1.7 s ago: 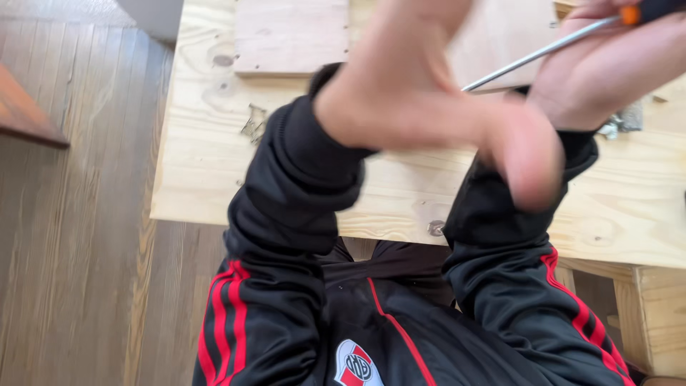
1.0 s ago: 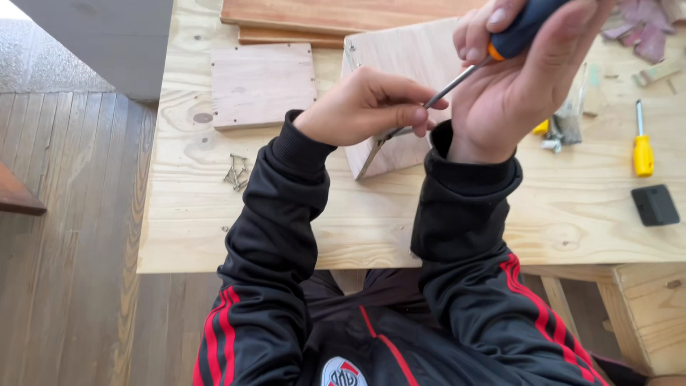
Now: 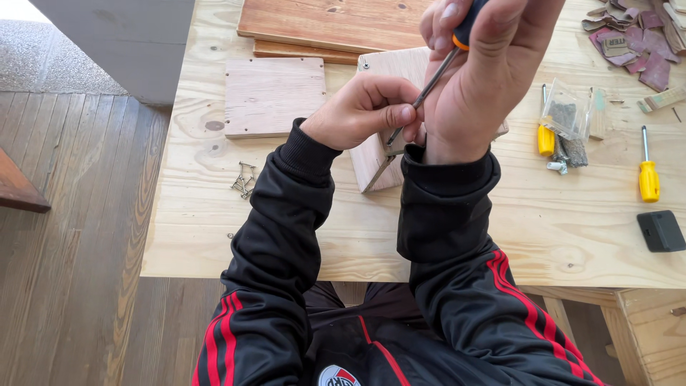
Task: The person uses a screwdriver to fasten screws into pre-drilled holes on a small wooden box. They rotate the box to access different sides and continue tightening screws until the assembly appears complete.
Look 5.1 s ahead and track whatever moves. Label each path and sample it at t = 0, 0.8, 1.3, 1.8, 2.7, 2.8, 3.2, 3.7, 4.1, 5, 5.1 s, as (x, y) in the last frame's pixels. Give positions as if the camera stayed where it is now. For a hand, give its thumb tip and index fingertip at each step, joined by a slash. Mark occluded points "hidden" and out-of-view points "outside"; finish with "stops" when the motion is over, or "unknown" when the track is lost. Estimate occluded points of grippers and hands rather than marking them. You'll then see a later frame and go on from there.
navy and orange screwdriver: (454, 50) (438, 53) (427, 37) (441, 41) (424, 39) (433, 40) (420, 45) (421, 38) (436, 34) (478, 25) (504, 19)
left hand: (413, 114)/(425, 122) (409, 127)/(401, 119) (412, 135)/(386, 112) (410, 133)/(401, 115) (405, 150)/(385, 125) (403, 161)/(402, 129) (401, 155)/(394, 144) (408, 131)/(391, 108) (402, 133)/(392, 115) (391, 139)/(393, 141) (394, 140)/(394, 145)
right hand: outside (475, 6)/outside (423, 41)/outside (438, 27)/outside (447, 31)/outside (451, 34)/outside (438, 44)/outside (433, 41)/outside (444, 30)/outside (497, 26)/outside (523, 20)/outside

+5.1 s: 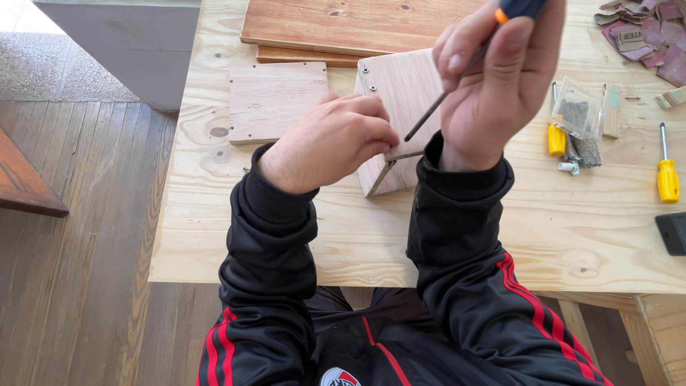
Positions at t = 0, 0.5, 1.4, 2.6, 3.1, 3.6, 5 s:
navy and orange screwdriver: (501, 21) (512, 17) (507, 15) (502, 13) (501, 15) (499, 12) (464, 28)
left hand: (393, 146)/(394, 151) (412, 150)/(379, 140) (395, 144)/(386, 148) (406, 140)/(377, 136) (391, 149)/(381, 154) (398, 138)/(378, 138) (371, 117)/(363, 117)
right hand: (520, 23)/outside (534, 19)/outside (525, 15)/outside (522, 9)/outside (519, 8)/outside (514, 9)/outside (485, 21)/outside

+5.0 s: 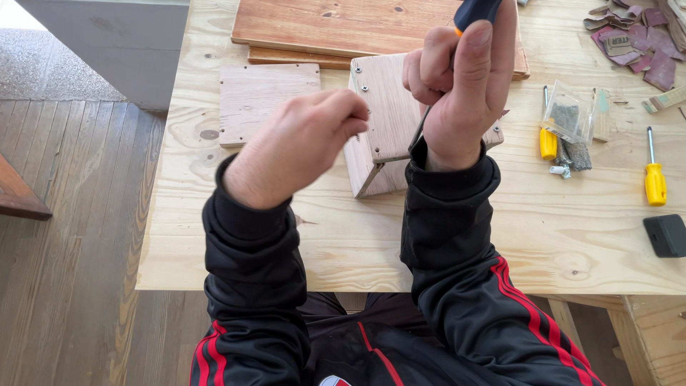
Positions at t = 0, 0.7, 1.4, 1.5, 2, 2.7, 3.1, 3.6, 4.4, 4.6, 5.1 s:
navy and orange screwdriver: (460, 38) (455, 60) (472, 64) (477, 68) (470, 56) (472, 57) (465, 60) (467, 53) (463, 41) (445, 40) (453, 23)
small plywood box: (418, 122) (418, 122) (420, 129) (427, 135) (434, 138) (430, 139) (429, 137) (428, 136) (423, 134) stops
small metal screw: (357, 135) (301, 157) (266, 170) stops
small metal screw: hidden (363, 116) (384, 127) (399, 141) hidden hidden hidden hidden hidden hidden hidden
small metal screw: (364, 88) (364, 88) (372, 102) (383, 116) hidden hidden hidden hidden hidden hidden hidden
left hand: (365, 125)/(357, 125) (258, 161)/(252, 154) (389, 159)/(371, 70) (400, 165)/(384, 84) (414, 124)/(410, 134) (413, 124)/(411, 136) (411, 127)/(411, 140) (411, 130)/(405, 139) (411, 123)/(417, 124) (414, 126)/(401, 120) (410, 118)/(407, 117)
right hand: (482, 31)/outside (475, 23)/(461, 29) (510, 22)/outside (513, 27)/outside (486, 23)/outside (483, 25)/outside (479, 27)/outside (475, 32)/outside (508, 28)/outside (487, 24)/outside (473, 22)/outside

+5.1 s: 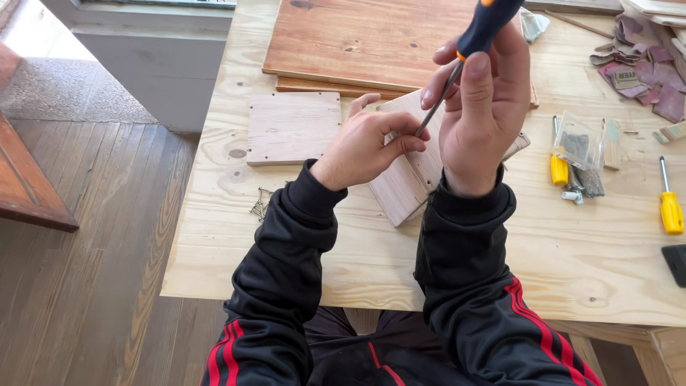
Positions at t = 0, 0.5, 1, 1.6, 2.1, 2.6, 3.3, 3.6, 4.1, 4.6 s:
navy and orange screwdriver: (464, 58) (474, 49) (472, 46) (486, 46) (488, 47) (495, 47) (501, 45) (506, 45) (517, 44) (519, 43)
left hand: (425, 139)/(423, 138) (430, 147)/(416, 139) (428, 152)/(416, 138) (423, 149)/(419, 130) (413, 143)/(421, 127) (411, 144)/(412, 145) (416, 151)/(418, 140) (416, 145)/(407, 147) (424, 145)/(405, 141) (414, 143)/(408, 146)
right hand: (482, 58)/(485, 13) (480, 53)/(492, 3) (485, 51)/(497, 1) (488, 50)/outside (489, 50)/outside (490, 50)/outside (498, 48)/(550, 2) (501, 50)/(546, 3) (509, 48)/(559, 3) (513, 50)/(566, 6)

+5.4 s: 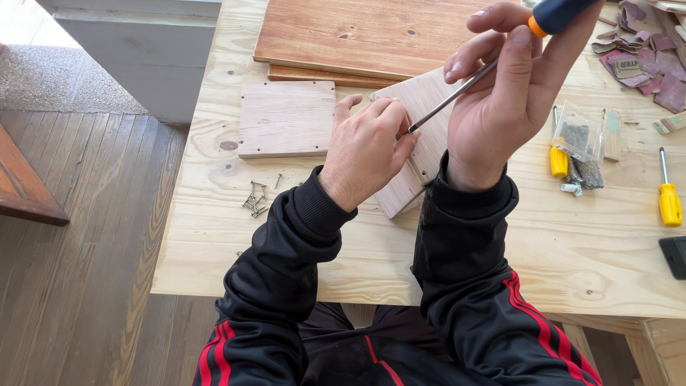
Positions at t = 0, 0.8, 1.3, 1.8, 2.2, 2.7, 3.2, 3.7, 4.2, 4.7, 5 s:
navy and orange screwdriver: (534, 30) (576, 72) (559, 67) (530, 72) (520, 70) (556, 72) (542, 63) (507, 43) (497, 46) (485, 53) (479, 54)
small plywood box: (436, 142) (436, 137) (430, 132) (430, 132) (415, 132) stops
small metal screw: (411, 130) (409, 125) (361, 147) (315, 169) (315, 169) (315, 169) (315, 169) (315, 169) hidden hidden hidden
small metal screw: hidden hidden (392, 117) (392, 117) (381, 138) (412, 151) (417, 148) (424, 144) (432, 138) (427, 141) (426, 142)
left hand: (416, 133)/(401, 133) (426, 125)/(402, 128) (320, 130)/(316, 138) (356, 115)/(341, 74) (382, 162)/(374, 74) (417, 171)/(372, 87) (446, 138)/(452, 120) (441, 141)/(449, 130) (432, 140)/(450, 137) (431, 145)/(441, 145) (429, 144)/(430, 150)
right hand: (526, 31)/outside (576, 31)/(645, 0) (554, 24)/outside (519, 24)/(527, 0) (508, 19)/(502, 13) (554, 22)/(519, 33) (558, 35)/(493, 54) (529, 29)/(532, 6) (523, 29)/(513, 13) (497, 35)/(520, 2) (498, 42)/outside

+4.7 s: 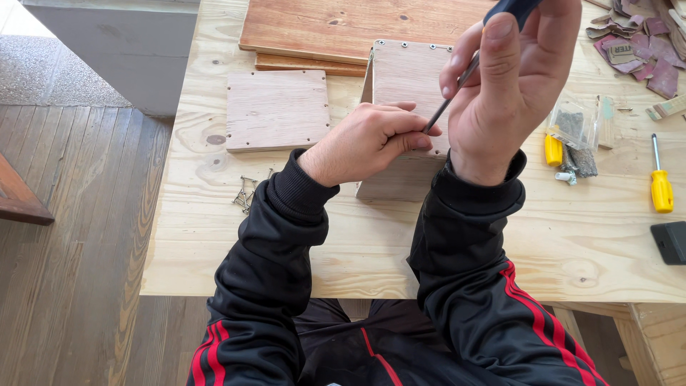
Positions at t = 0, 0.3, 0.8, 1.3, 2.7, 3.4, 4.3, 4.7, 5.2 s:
navy and orange screwdriver: (488, 38) (481, 39) (479, 46) (482, 45) (477, 55) (490, 53) (486, 58) (493, 52) (493, 55)
left hand: (428, 136)/(439, 136) (427, 136)/(427, 142) (431, 139)/(426, 144) (435, 142)/(425, 146) (441, 145)/(409, 140) (444, 147)/(416, 139) (447, 146)/(421, 140) (445, 144)/(418, 139) (447, 150)/(426, 142)
right hand: (502, 18)/outside (501, 26)/outside (504, 35)/outside (517, 33)/outside (535, 27)/(508, 3) (539, 39)/(509, 16) (539, 43)/outside (494, 46)/outside (546, 38)/outside

